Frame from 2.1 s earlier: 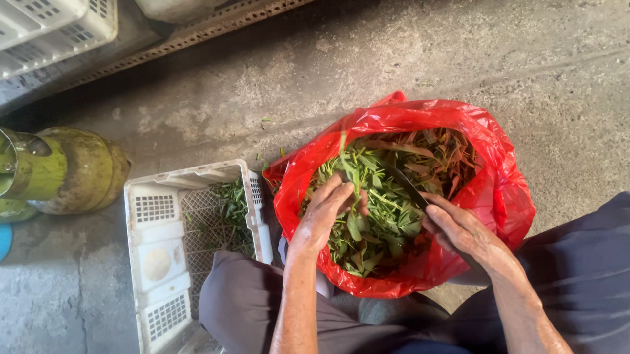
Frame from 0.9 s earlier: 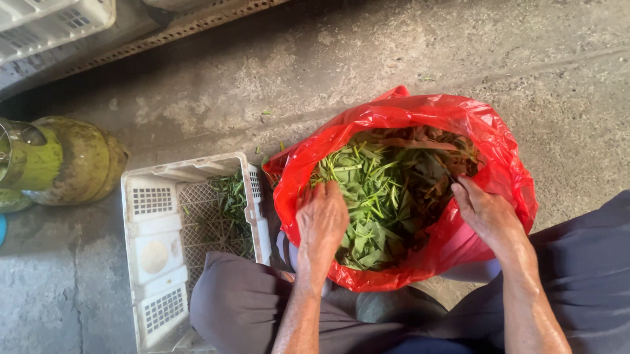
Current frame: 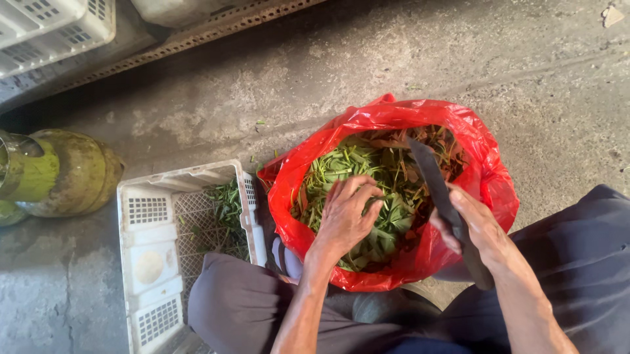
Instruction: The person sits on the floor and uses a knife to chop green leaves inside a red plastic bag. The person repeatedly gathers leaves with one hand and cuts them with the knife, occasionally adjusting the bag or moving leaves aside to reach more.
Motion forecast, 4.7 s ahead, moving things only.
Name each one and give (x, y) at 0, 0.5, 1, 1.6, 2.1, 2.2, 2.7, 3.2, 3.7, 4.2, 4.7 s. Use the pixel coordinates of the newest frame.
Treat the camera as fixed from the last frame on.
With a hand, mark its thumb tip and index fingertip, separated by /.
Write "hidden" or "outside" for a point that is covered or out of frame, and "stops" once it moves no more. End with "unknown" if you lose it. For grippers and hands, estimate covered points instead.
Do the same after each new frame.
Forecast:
dark-bladed knife: (448, 209) (426, 229) (426, 232) (428, 222) (419, 228) (417, 226) (410, 216) (409, 222) (403, 224) (393, 225) (402, 242)
green leafy sprig: hidden hidden hidden (397, 204) (394, 205) (393, 205) (401, 214) (400, 214) (398, 216) (390, 222) hidden
left hand: (379, 205)/(378, 197) (387, 214)/(391, 206) (389, 217)/(393, 213) (368, 198)/(372, 196) (383, 203)/(394, 208) (384, 202)/(395, 209) (396, 207)/(405, 210) (387, 205)/(399, 215) (387, 212)/(394, 222) (383, 230)/(390, 226) (398, 248)/(393, 255)
right hand: (455, 193)/(432, 186) (434, 229)/(410, 209) (433, 229)/(410, 214) (439, 227)/(421, 207) (430, 238)/(414, 217) (429, 237)/(414, 215) (423, 228)/(411, 212) (417, 233)/(413, 211) (412, 234)/(409, 208) (405, 235)/(401, 212) (403, 226)/(398, 213)

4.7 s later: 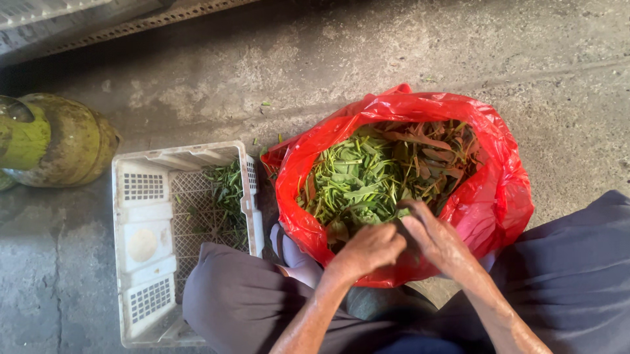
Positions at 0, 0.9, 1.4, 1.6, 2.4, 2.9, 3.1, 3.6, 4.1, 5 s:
dark-bladed knife: (406, 234) (423, 196) (431, 196) (434, 205) (404, 204) (404, 200) (405, 199) (410, 198) (416, 199) (423, 183)
small bunch of green stems: hidden hidden (384, 160) (385, 170) (394, 173) (394, 177) (399, 179) (404, 175) (418, 186) (396, 192)
left hand: (400, 240)/(394, 247) (364, 167)/(367, 163) (377, 168)/(373, 164) (383, 162)/(378, 169) (387, 176)/(393, 177) (390, 176)/(394, 177) (392, 179)/(397, 182) (397, 175)/(398, 189) (410, 187)/(416, 196) (392, 199)/(385, 206)
right hand: (408, 219)/(403, 205) (428, 210)/(431, 197) (435, 207)/(433, 195) (440, 205)/(423, 189) (410, 222)/(410, 190) (413, 218)/(411, 187) (412, 215)/(410, 187) (424, 216)/(417, 189) (426, 207)/(421, 185) (424, 192)/(422, 171)

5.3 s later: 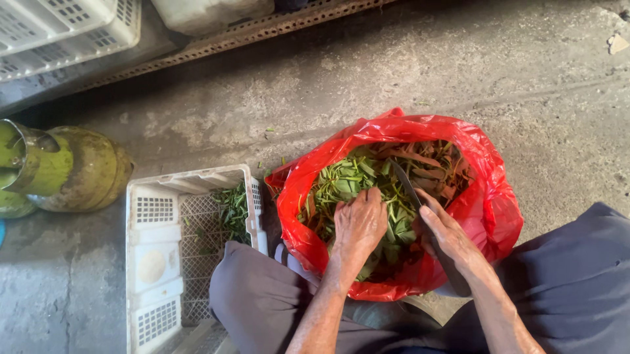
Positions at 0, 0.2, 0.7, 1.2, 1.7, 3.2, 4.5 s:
dark-bladed knife: (421, 211) (418, 203) (418, 211) (413, 217) (404, 215) (435, 208) (436, 196)
white plastic crate: (195, 261) (195, 261) (195, 261) (193, 202) (215, 143) (235, 130) (235, 130)
left hand: (382, 203)/(374, 202) (377, 198)/(381, 192) (203, 335)/(166, 348) (201, 274)/(184, 272) (217, 214)/(208, 209) (334, 232)/(332, 226) (373, 205)/(369, 200)
right hand: (425, 211)/(419, 194) (422, 213)/(416, 196) (417, 216)/(409, 210) (412, 220)/(407, 210) (408, 223)/(409, 208) (434, 215)/(440, 207) (440, 209)/(443, 190)

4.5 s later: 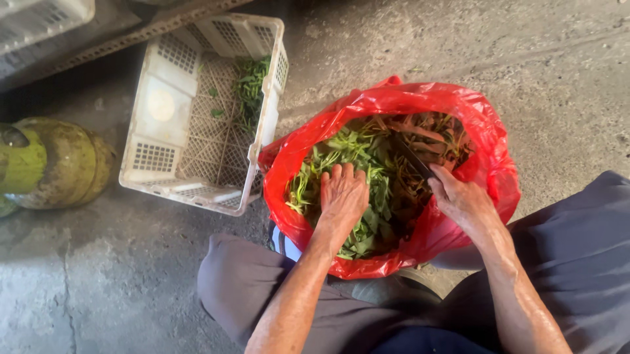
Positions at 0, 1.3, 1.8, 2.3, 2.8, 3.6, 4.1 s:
dark-bladed knife: (426, 172) (427, 208) (382, 235) (428, 172) (444, 177) (389, 210) (389, 208)
small bunch of green stems: hidden (353, 172) (330, 161) (334, 168) (338, 170) (369, 178) (372, 179)
left hand: (361, 186)/(357, 181) (347, 165)/(355, 170) (320, 149)/(327, 151) (323, 157)/(331, 159) (326, 158)/(333, 161) (359, 168)/(364, 173) (359, 167)/(365, 170)
right hand: (431, 186)/(433, 165) (442, 197)/(413, 202) (385, 239)/(377, 217) (429, 176)/(433, 164) (454, 195)/(449, 174) (401, 230)/(399, 198) (400, 228)/(398, 197)

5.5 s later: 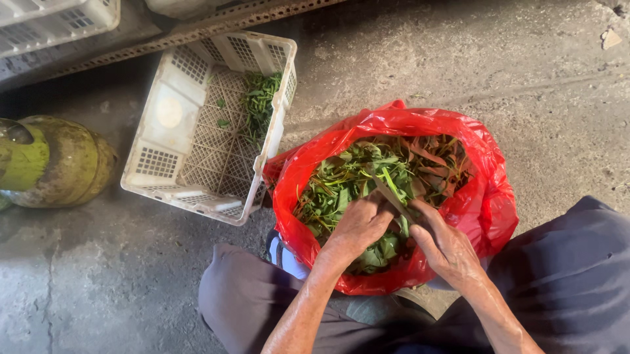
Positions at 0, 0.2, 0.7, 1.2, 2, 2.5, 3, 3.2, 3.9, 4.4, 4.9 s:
dark-bladed knife: (404, 211) (401, 212) (410, 210) (423, 193) (438, 202) (427, 200) (417, 207) (418, 217) (421, 228) (418, 227) (412, 229)
small bunch of green stems: (391, 185) (391, 185) (397, 200) (402, 217) hidden hidden hidden hidden hidden hidden hidden
narrow green leaf: hidden hidden hidden hidden hidden hidden hidden (382, 195) (392, 206) (394, 210) (392, 211)
left hand: (392, 206)/(390, 208) (393, 208)/(392, 203) (399, 224)/(399, 227) (392, 229)/(384, 242) (357, 212)/(365, 203) (352, 209)/(355, 201) (363, 194)/(360, 189) (369, 192)/(371, 190) (380, 198)/(380, 197) (384, 202)/(385, 202) (383, 205)/(383, 204)
right hand: (415, 229)/(418, 201) (413, 230)/(417, 200) (413, 219)/(409, 198) (431, 201)/(421, 190) (442, 202)/(429, 186) (435, 205)/(421, 191) (427, 214)/(414, 197) (430, 229)/(412, 203) (432, 234)/(410, 212) (430, 231)/(405, 213) (421, 230)/(402, 217)

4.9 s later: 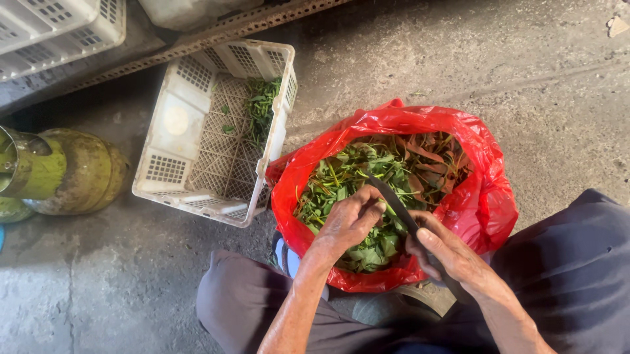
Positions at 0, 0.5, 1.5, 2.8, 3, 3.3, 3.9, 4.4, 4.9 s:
dark-bladed knife: (413, 229) (410, 215) (420, 198) (421, 207) (421, 215) (409, 219) (407, 199) (444, 190) (394, 244)
narrow green leaf: (393, 212) (406, 206) hidden hidden hidden hidden hidden hidden hidden
left hand: (383, 206)/(384, 205) (393, 207)/(397, 213) (375, 214)/(375, 219) (371, 201)/(370, 205) (372, 202)/(374, 205) (355, 195)/(359, 188) (343, 183)/(340, 183) (320, 182)/(316, 184) (325, 186)/(323, 189)
right hand: (422, 230)/(404, 217) (418, 226)/(414, 204) (418, 210)/(419, 184) (430, 216)/(416, 199) (425, 220)/(410, 201) (420, 232)/(409, 209) (414, 214)/(416, 195) (447, 201)/(452, 186) (406, 254)/(399, 231)

